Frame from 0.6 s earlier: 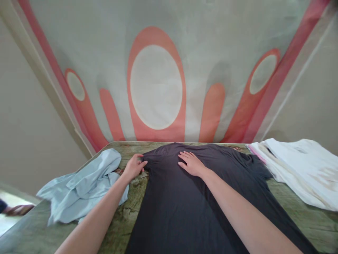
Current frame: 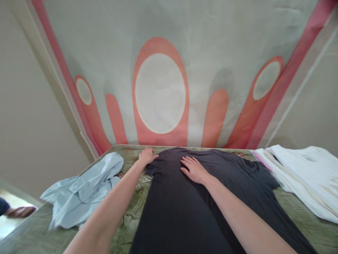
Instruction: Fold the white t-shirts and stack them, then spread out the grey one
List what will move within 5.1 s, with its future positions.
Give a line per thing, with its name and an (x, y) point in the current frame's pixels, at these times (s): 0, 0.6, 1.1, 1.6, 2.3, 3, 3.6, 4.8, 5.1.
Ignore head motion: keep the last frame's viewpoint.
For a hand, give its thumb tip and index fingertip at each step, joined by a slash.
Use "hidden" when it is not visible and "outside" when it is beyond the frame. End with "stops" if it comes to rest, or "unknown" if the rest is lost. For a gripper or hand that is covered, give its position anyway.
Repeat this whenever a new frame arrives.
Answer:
dark grey t-shirt: (201, 201) (199, 192) (198, 191) (199, 191) stops
left hand: (158, 155)/(154, 154) (181, 145)/(180, 145) (181, 147)/(179, 148) (181, 145)/(179, 146) (182, 148)/(183, 148) (183, 148)/(183, 148) (180, 144)/(180, 144) stops
right hand: (182, 168)/(181, 161) (208, 142)/(207, 142) (212, 148)/(215, 149) (212, 151)/(215, 151) (213, 151)/(213, 152) (214, 147)/(212, 147) (216, 147)/(213, 146) (215, 148)/(217, 150) (214, 149)/(218, 150)

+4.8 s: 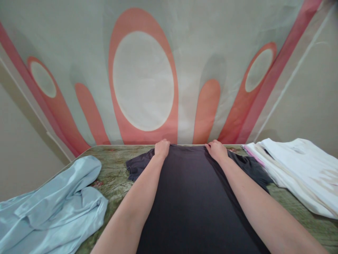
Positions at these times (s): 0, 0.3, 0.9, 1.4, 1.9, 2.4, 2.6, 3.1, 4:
dark grey t-shirt: (190, 196) (191, 197) (190, 196) (192, 195) (195, 193) (201, 194) (200, 193) (201, 195) (199, 196)
left hand: (169, 144)/(169, 146) (169, 143)/(169, 144) (168, 143)/(169, 144) (193, 153)/(189, 149) unknown
right hand: (206, 145)/(208, 147) (206, 146)/(209, 147) (207, 145)/(209, 144) (207, 145)/(208, 145) (224, 146)/(222, 146) (240, 153)/(243, 153) (244, 151)/(245, 150) (246, 147)/(244, 149) (224, 146)/(225, 146)

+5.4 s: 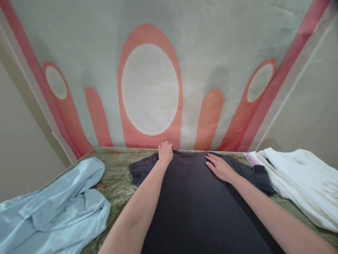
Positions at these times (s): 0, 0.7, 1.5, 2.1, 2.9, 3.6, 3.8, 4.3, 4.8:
dark grey t-shirt: (194, 201) (192, 198) (192, 201) (194, 202) (192, 202) (194, 216) (196, 226) (201, 241) (203, 250)
left hand: (171, 148)/(173, 147) (169, 151)/(168, 151) (174, 150)/(175, 151) (174, 151)/(173, 151) (164, 144)/(170, 140) (160, 162)/(161, 154) (152, 178)/(157, 167) (129, 191)/(133, 178) (141, 226)/(146, 206)
right hand: (208, 163)/(206, 158) (176, 157)/(173, 155) (204, 149)/(202, 149) (210, 152)/(211, 152) (212, 152)/(212, 152) (191, 165)/(196, 157) (200, 179)/(203, 167) (220, 202)/(218, 183) (242, 199)/(240, 182)

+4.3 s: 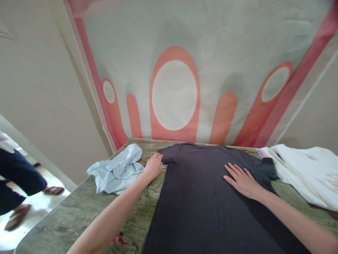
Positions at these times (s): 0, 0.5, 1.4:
dark grey t-shirt: (210, 198) (211, 202) (219, 201)
left hand: (162, 163)/(164, 156) (173, 180)/(174, 171) (210, 192)/(209, 176)
right hand: (227, 178)/(227, 167) (245, 178)/(247, 168) (240, 200)/(234, 182)

